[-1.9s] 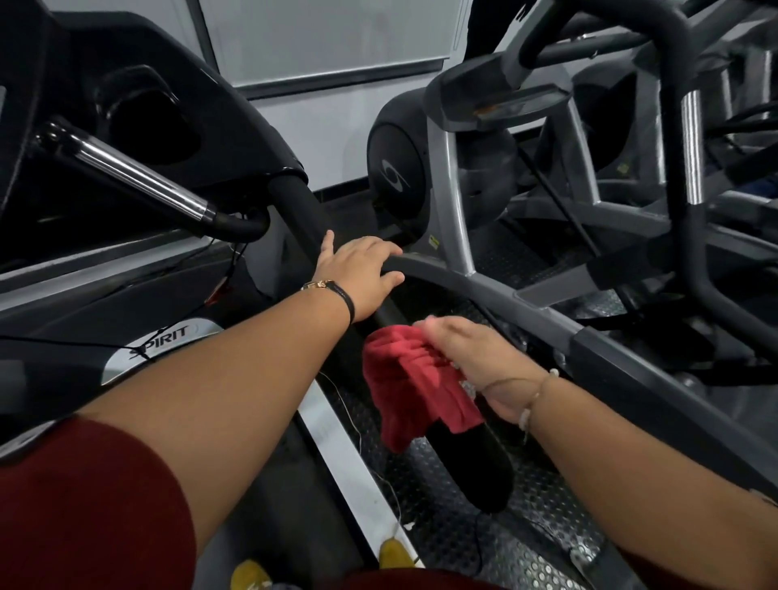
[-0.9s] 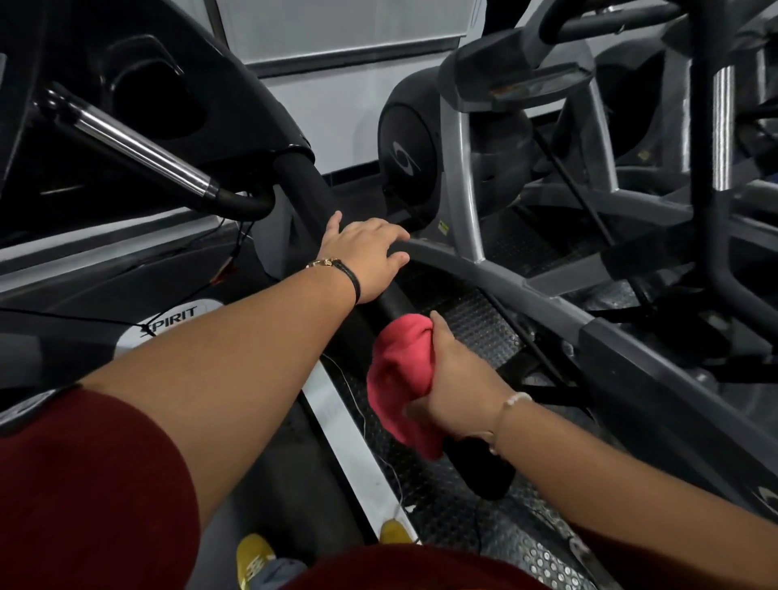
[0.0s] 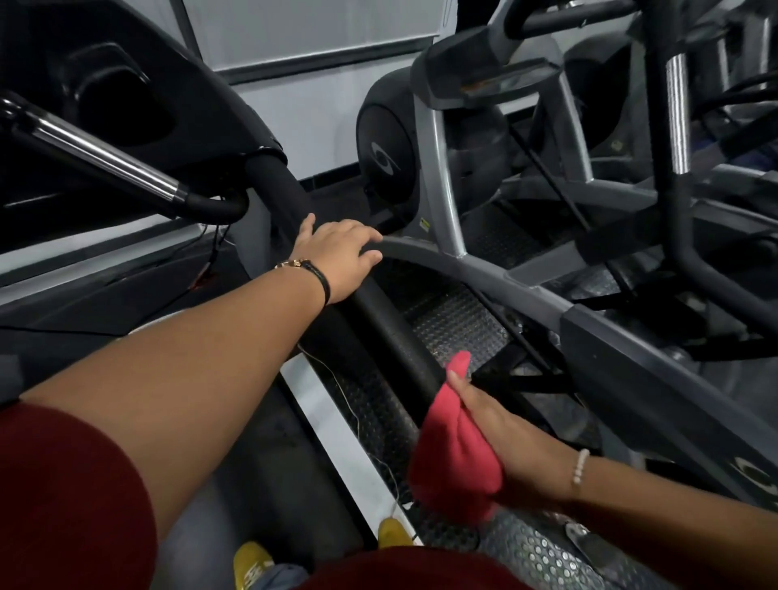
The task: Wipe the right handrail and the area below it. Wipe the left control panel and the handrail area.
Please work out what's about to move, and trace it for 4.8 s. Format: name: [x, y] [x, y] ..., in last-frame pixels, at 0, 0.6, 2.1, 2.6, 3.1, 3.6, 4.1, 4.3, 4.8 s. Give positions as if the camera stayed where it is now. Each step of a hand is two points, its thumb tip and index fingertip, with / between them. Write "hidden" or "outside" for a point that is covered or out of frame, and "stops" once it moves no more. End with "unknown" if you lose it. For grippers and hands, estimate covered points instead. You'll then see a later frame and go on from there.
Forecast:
pink-red cleaning cloth: [453, 450] [456, 437] [388, 363] [356, 305] [347, 297] [351, 303] [338, 297] [221, 262] outside
left hand: [377, 245]/[381, 232] [379, 245]/[381, 230] [298, 219]/[307, 212] [343, 274]/[318, 251] [395, 289]/[393, 255] [362, 288]/[354, 259] [341, 283]/[328, 291] [213, 224]/[220, 230] outside
right hand: [454, 484]/[441, 362] [468, 462]/[452, 350] [338, 313]/[332, 249] [381, 272]/[381, 248] [396, 316]/[402, 307] [395, 315]/[393, 300] [332, 297]/[351, 288] [227, 243]/[214, 230] outside

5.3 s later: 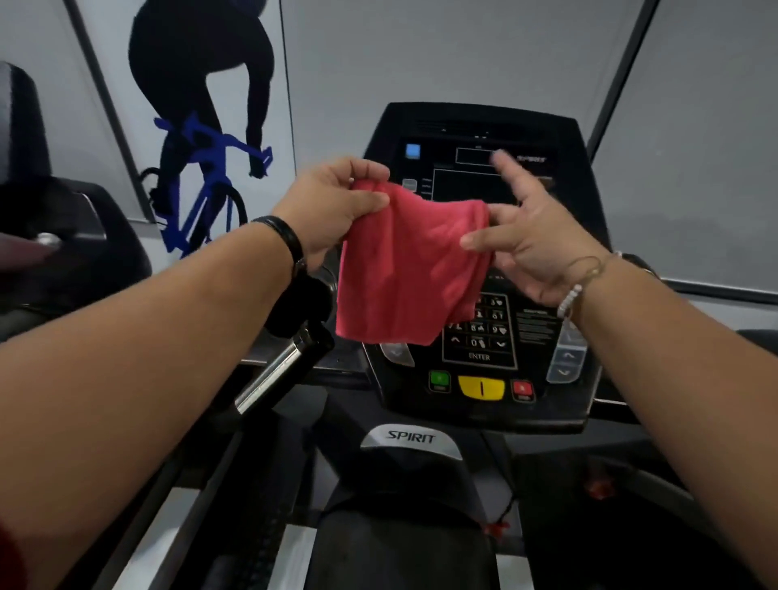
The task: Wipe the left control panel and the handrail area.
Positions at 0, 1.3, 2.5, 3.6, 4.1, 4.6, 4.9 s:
pink-red cleaning cloth: [405, 264] [306, 209] [344, 258] [358, 293] [346, 307] [326, 312] [346, 319]
left hand: [386, 205]/[391, 179] [320, 191]/[314, 164] [355, 257]/[384, 256] [361, 311]/[380, 304] [350, 330]/[366, 314] [351, 306]/[367, 287] [351, 334]/[367, 315]
right hand: [460, 248]/[484, 169] [348, 168]/[326, 152] [449, 244]/[450, 235] [444, 255]/[441, 261] stops

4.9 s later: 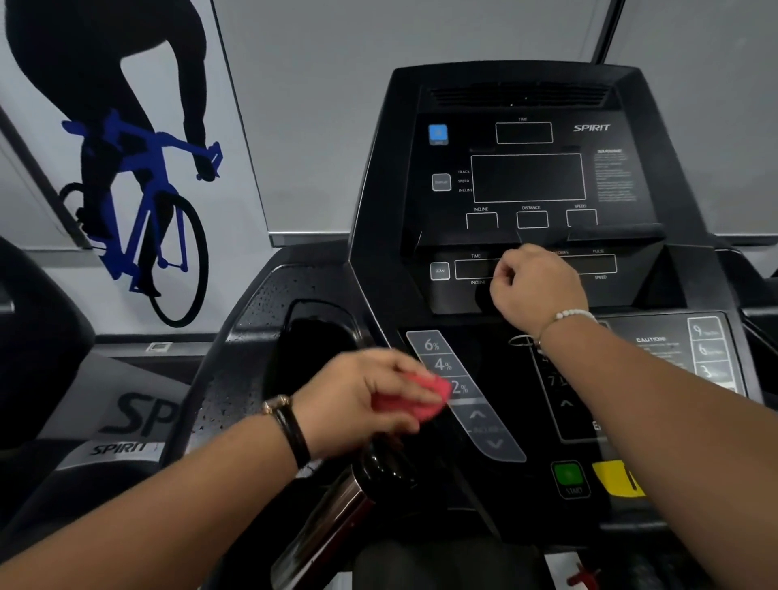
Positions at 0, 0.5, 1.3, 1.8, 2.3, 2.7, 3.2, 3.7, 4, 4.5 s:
pink-red cleaning cloth: [407, 399] [381, 421] [395, 421] [377, 432] [388, 418] [376, 431] [374, 432] [371, 421] [380, 442] [359, 435]
left hand: [418, 420]/[440, 391] [403, 448]/[421, 450] [394, 431]/[406, 424] [373, 436]/[379, 443] [404, 421]/[395, 405] [395, 427]/[399, 431] [401, 434]/[403, 425] [398, 406]/[382, 411] [390, 441]/[401, 435] [393, 424]/[385, 411]
right hand: [501, 269]/[501, 279] [501, 269]/[500, 279] [501, 270]/[501, 278] [501, 269]/[500, 279] [498, 270]/[497, 279] [499, 272]/[498, 280] [501, 272]/[498, 282] [479, 266]/[482, 239] [425, 246]/[433, 211] [428, 245]/[435, 212]

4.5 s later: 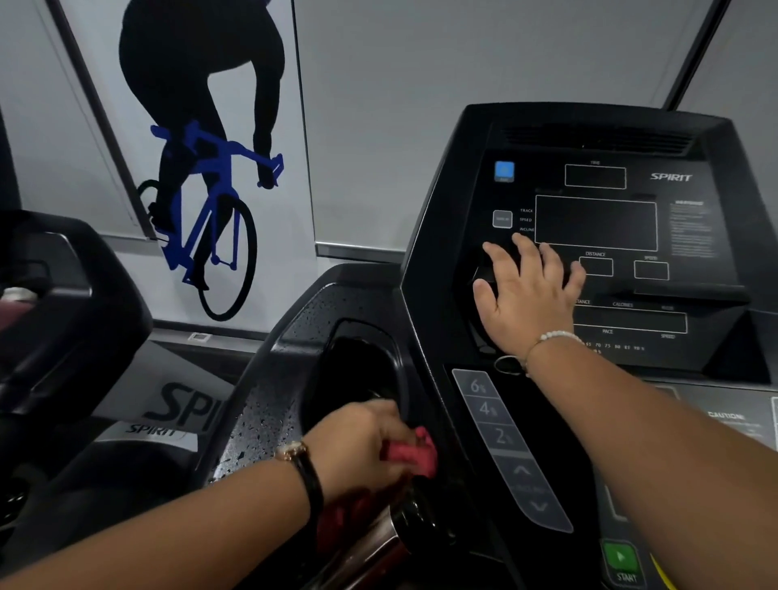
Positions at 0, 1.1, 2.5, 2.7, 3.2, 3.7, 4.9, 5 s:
pink-red cleaning cloth: [391, 468] [341, 495] [294, 470] [309, 466] [284, 472] [253, 459] [239, 445] [253, 426]
left hand: [427, 463]/[420, 447] [351, 488]/[355, 464] [295, 443]/[330, 400] [327, 451]/[349, 408] [298, 486]/[319, 416] [265, 429]/[259, 381] [266, 405]/[276, 368] [270, 382]/[279, 349]
right hand: [481, 281]/[492, 247] [482, 282]/[492, 248] [480, 282]/[490, 248] [480, 283]/[490, 251] [410, 305]/[434, 254] stops

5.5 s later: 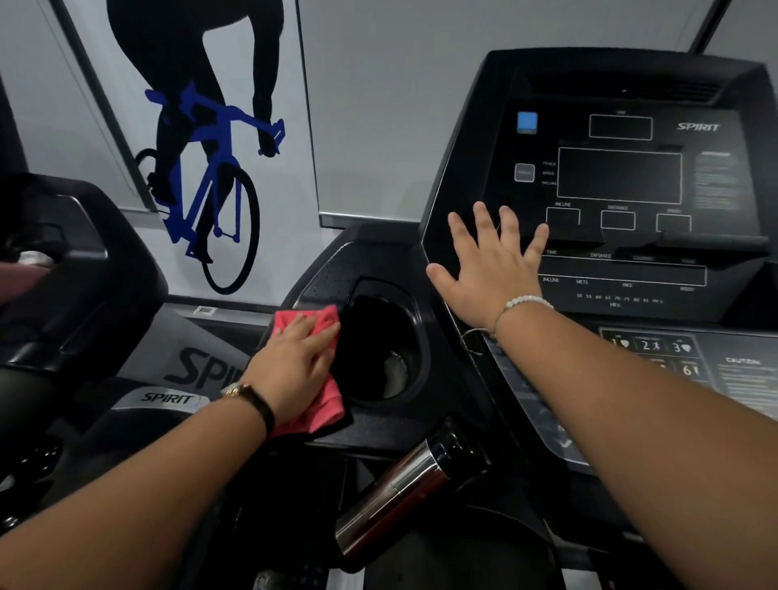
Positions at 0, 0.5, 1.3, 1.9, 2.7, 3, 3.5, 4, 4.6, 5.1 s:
pink-red cleaning cloth: [310, 375] [306, 366] [320, 338] [314, 311] [328, 292] [354, 277] [353, 274] [347, 280] [362, 265] [386, 258]
left hand: [335, 345]/[339, 317] [323, 335]/[326, 307] [342, 334]/[317, 278] [306, 271]/[300, 278] [324, 263]/[321, 237] [362, 261]/[343, 227] [346, 243]/[326, 232] [351, 270]/[344, 229] [364, 265]/[380, 233] [394, 267]/[404, 227]

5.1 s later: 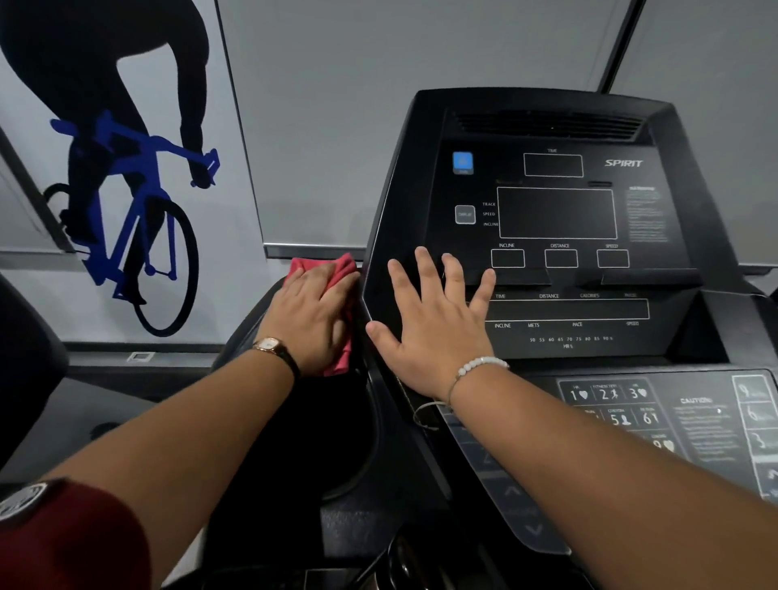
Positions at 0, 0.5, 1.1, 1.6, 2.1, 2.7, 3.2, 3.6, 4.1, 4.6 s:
pink-red cleaning cloth: [327, 310] [315, 311] [344, 307] [326, 281] [268, 338] [362, 371] [354, 433] [353, 427] [352, 405] [358, 389]
left hand: [337, 321]/[345, 273] [323, 280]/[324, 260] [335, 266]/[328, 262] [330, 238]/[325, 246] [262, 295]/[251, 292] [372, 360]/[367, 352] [387, 428]/[365, 426] [361, 426]/[353, 434] [354, 414]/[372, 391] [363, 394]/[366, 392]

